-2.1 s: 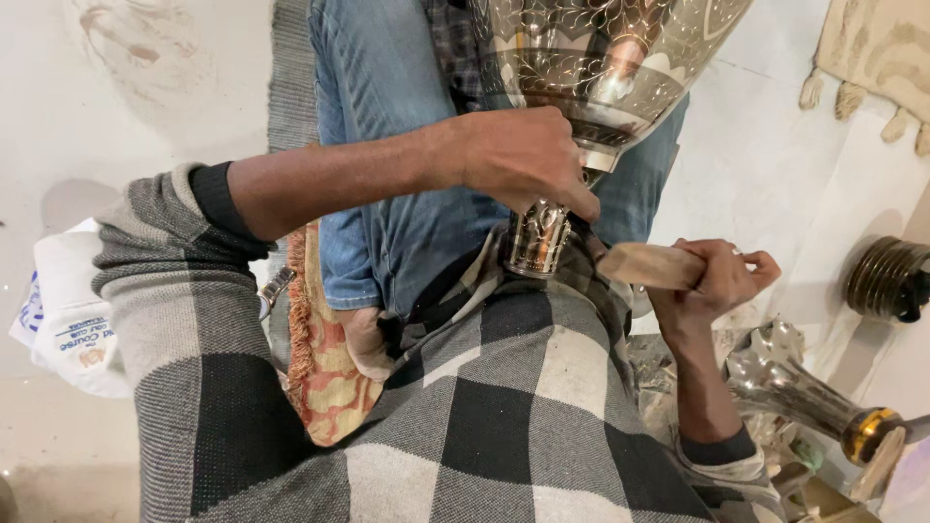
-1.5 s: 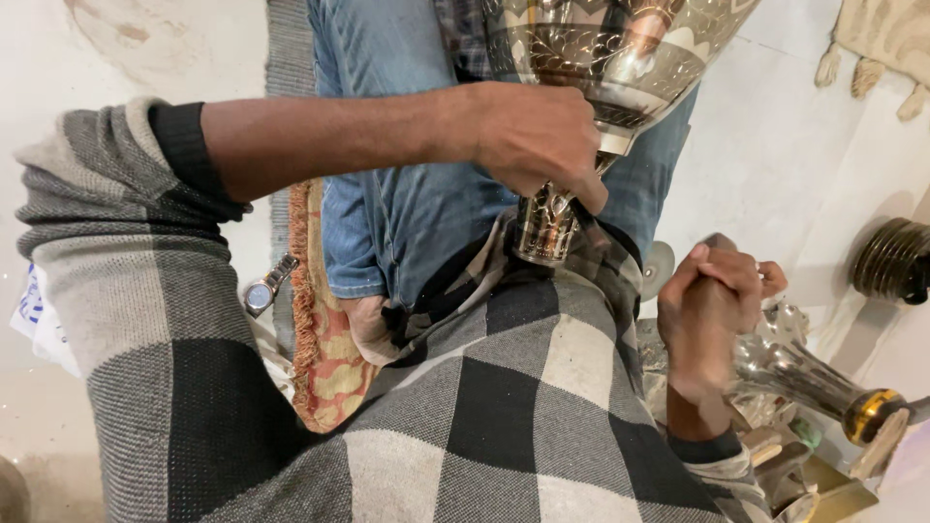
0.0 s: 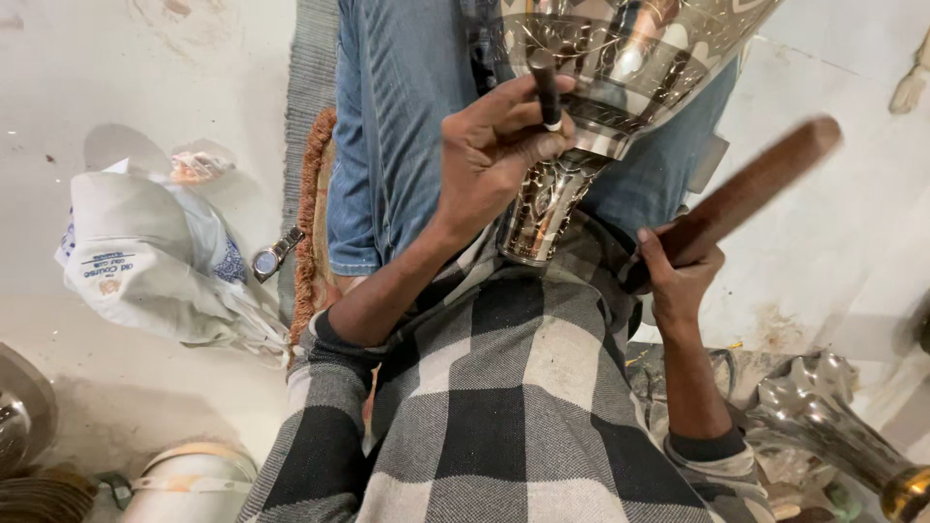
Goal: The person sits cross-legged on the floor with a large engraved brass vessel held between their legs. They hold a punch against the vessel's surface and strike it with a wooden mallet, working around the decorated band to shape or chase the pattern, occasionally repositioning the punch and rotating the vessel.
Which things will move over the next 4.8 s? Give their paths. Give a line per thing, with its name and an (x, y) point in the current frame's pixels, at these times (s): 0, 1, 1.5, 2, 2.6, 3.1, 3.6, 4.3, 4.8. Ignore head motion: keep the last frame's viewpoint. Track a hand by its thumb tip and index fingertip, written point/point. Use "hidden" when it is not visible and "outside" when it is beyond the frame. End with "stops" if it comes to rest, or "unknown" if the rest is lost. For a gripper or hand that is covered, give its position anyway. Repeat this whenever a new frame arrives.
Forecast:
wooden mallet stick: (734, 202) (635, 177) (595, 172) (667, 199) (602, 170) (596, 179) (607, 180) (640, 177) (644, 189)
small dark metal punch: (548, 94) (614, 150) (590, 156) (584, 148) (576, 135) (586, 133) (574, 155) (568, 143) (584, 153)
large engraved brass vessel: (618, 65) (592, 96) (609, 94) stops
left hand: (558, 138)/(561, 79) (551, 132)/(620, 128) (534, 146)/(597, 141) (517, 139)/(591, 127) (510, 144)/(577, 122) (515, 130)/(587, 115) (519, 136)/(582, 135) (514, 140)/(572, 129) (529, 130)/(593, 131)
right hand: (640, 229)/(649, 234) (567, 239)/(595, 208) (565, 234)/(600, 221) (609, 229)/(637, 214) (580, 234)/(609, 212) (566, 246)/(595, 227) (591, 245)/(617, 228) (619, 236)/(655, 218) (600, 240)/(626, 241)

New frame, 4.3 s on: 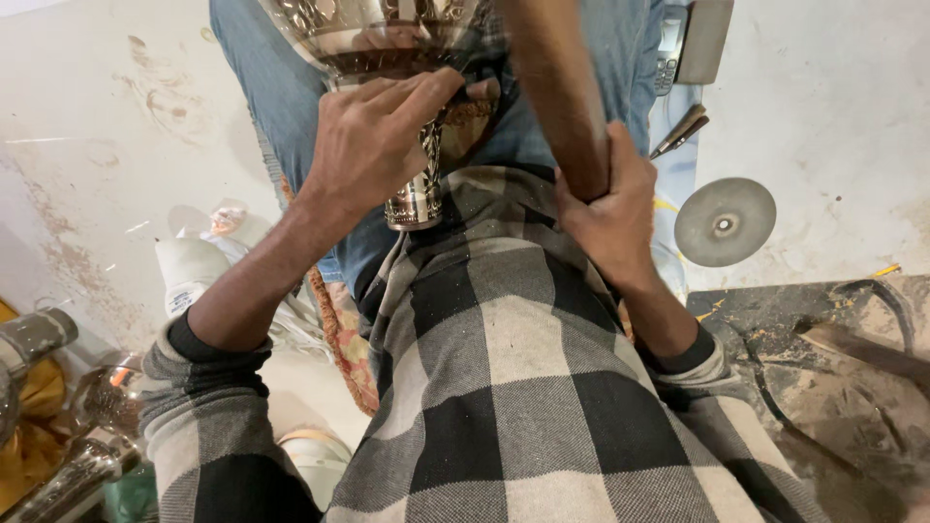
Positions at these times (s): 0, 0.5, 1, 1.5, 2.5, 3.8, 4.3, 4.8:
wooden mallet stick: (562, 94) (591, 105) (543, 101) (559, 95) (617, 56) (727, 23) outside outside
small dark metal punch: (468, 90) (475, 94) (451, 87) (478, 81) (484, 56) (493, 91) (469, 80) (477, 72)
left hand: (415, 109)/(453, 75) (409, 95)/(463, 68) (410, 97)/(447, 71) (412, 80)/(459, 63) (417, 74)/(462, 48) (424, 77)/(476, 70) (422, 82)/(440, 60) (432, 78)/(447, 50)
right hand: (566, 171)/(600, 136) (560, 181)/(590, 173) (587, 178)/(599, 133) (551, 188)/(581, 173) (644, 119)/(674, 114) (648, 88)/(671, 84) (701, 65)/(718, 61) (771, 70)/(777, 60)

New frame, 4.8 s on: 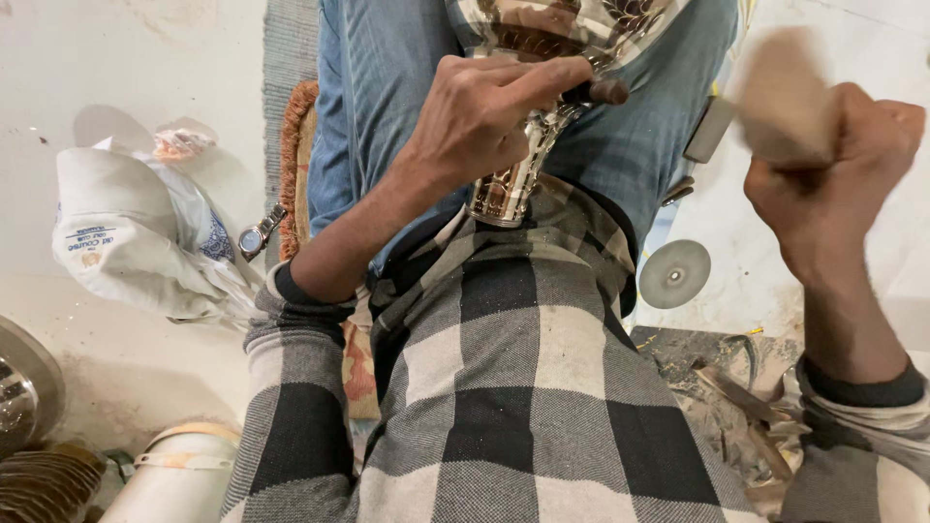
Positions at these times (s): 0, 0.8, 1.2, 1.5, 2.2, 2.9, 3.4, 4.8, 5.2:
wooden mallet stick: (792, 113) (735, 118) (737, 97) (720, 98) (753, 82) (744, 73) (793, 89) (720, 50) outside
small dark metal punch: (594, 92) (572, 91) (565, 90) (561, 90) (550, 89) (566, 89) (566, 88) hidden (527, 74)
left hand: (538, 79)/(585, 63) (530, 81)/(571, 73) (504, 75)/(549, 53) (504, 79)/(553, 61) (500, 85)/(541, 69) (504, 73)/(557, 65) (516, 75)/(553, 75) (501, 74)/(537, 60) (506, 70)/(523, 47)
right hand: (785, 171)/(800, 166) (777, 162)/(792, 150) (793, 127)/(804, 114) (776, 135)/(787, 123) (795, 118)/(816, 113) (787, 126)/(815, 108) (803, 103)/(826, 80) (825, 79)/(862, 48) (792, 76)/(833, 41)

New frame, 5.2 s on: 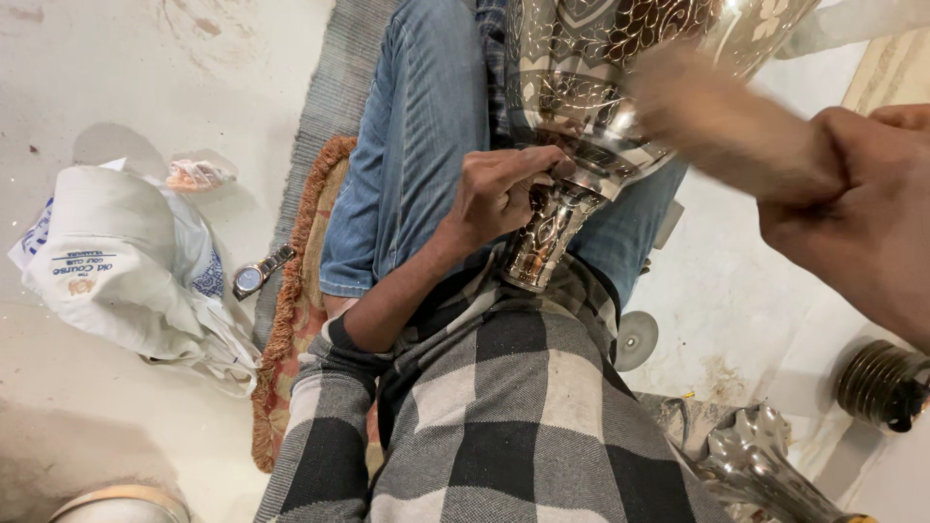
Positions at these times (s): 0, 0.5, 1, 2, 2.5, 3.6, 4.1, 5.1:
wooden mallet stick: (756, 141) (723, 158) (686, 164) (676, 159) (668, 218) (615, 222) (652, 247) (620, 208)
small dark metal punch: (559, 167) (565, 178) hidden hidden (443, 116) (587, 196) (593, 193) (576, 188)
large engraved brass vessel: (618, 70) (618, 70) (618, 70) (618, 70) (618, 70) (621, 133) (678, 135) (678, 135)
left hand: (540, 160)/(562, 147) (535, 163)/(573, 161) (535, 149)/(558, 145) (524, 148)/(543, 145) (470, 144)/(455, 112) (542, 173)/(593, 183) (544, 181)/(599, 180) (527, 177)/(582, 173)
right hand: (772, 207)/(801, 190) (783, 219)/(795, 203) (771, 195)/(786, 170) (758, 203)/(778, 175) (591, 258)/(603, 249) (582, 282)/(600, 272) (610, 281)/(631, 270) (599, 276)/(624, 267)

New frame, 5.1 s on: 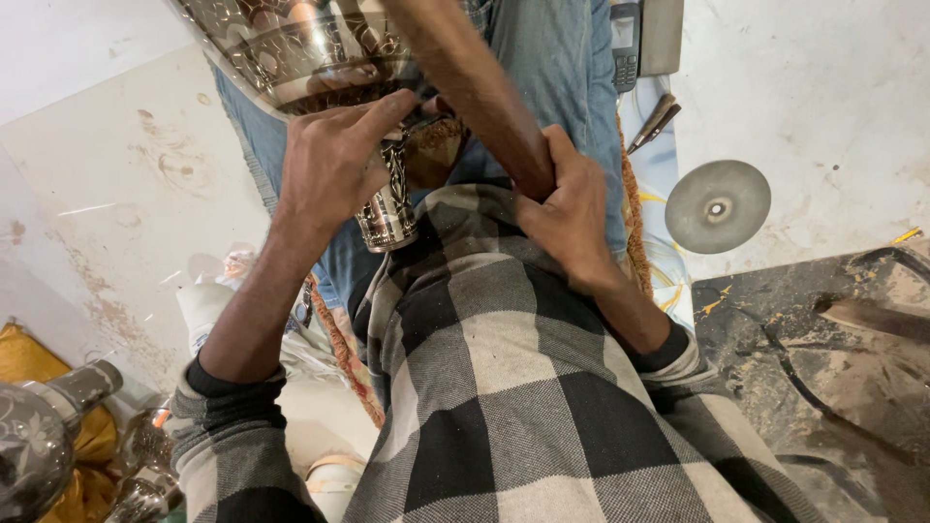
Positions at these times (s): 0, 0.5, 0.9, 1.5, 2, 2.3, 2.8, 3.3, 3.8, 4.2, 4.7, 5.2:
wooden mallet stick: (482, 94) (524, 96) (529, 97) (499, 83) (486, 92) (475, 104) (440, 114) (482, 90) (452, 102) (454, 103) (514, 102) (505, 107)
small dark metal punch: (427, 108) (429, 109) (426, 110) (422, 110) (411, 100) (400, 111) (406, 114) (411, 117) (412, 122) (412, 122) (424, 126) (430, 125)
left hand: (370, 135)/(408, 94) (370, 135)/(410, 93) (365, 134)/(408, 98) (370, 117)/(411, 93) (358, 118)/(393, 88) (353, 130)/(386, 101) (362, 135)/(383, 106) (359, 135)/(390, 105) (364, 135)/(393, 107) (361, 139)/(400, 106) (370, 127)/(409, 111) (366, 127)/(410, 113)

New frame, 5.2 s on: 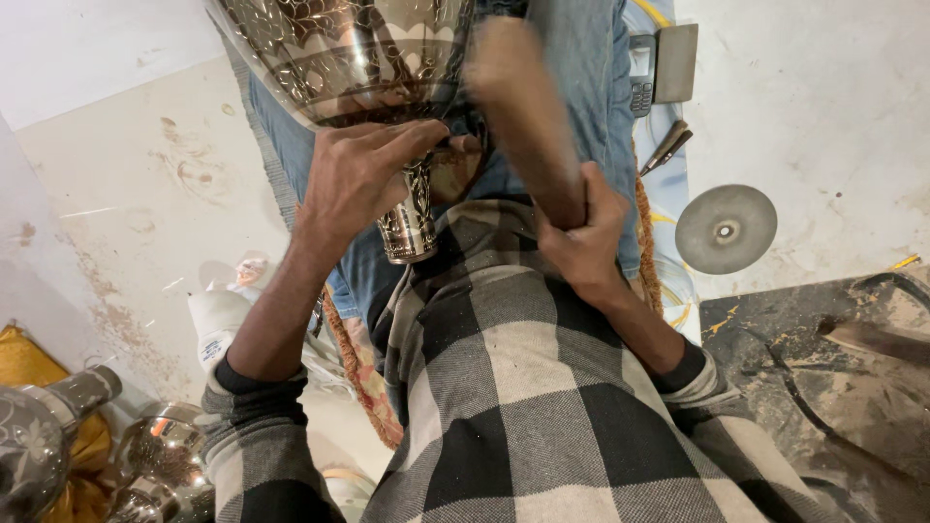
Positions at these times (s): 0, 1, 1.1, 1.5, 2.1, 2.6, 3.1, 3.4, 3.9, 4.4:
wooden mallet stick: (530, 128) (452, 132) (484, 105) (476, 106) (488, 104) (468, 123) (542, 110) (587, 125) (515, 134) (509, 116)
small dark metal punch: (456, 142) (432, 137) (430, 137) (435, 137) (442, 138) (427, 144) (455, 146) (456, 140) (347, 98) (402, 131)
left hand: (395, 142)/(438, 130) (383, 156)/(408, 127) (382, 158)/(411, 126) (385, 154)/(414, 124) (388, 153)/(420, 125) (395, 145)/(428, 125) (394, 142)/(438, 131) (397, 144)/(436, 130) (369, 120)/(357, 92) (378, 140)/(393, 119)
right hand: (534, 197)/(555, 175) (542, 191)/(552, 164) (542, 187)/(554, 155) (535, 197)/(549, 162) (530, 191)/(549, 162) (529, 195)/(546, 165) (525, 194)/(545, 171) (533, 192)/(557, 173) (527, 217)/(544, 202) (517, 210)/(542, 189)

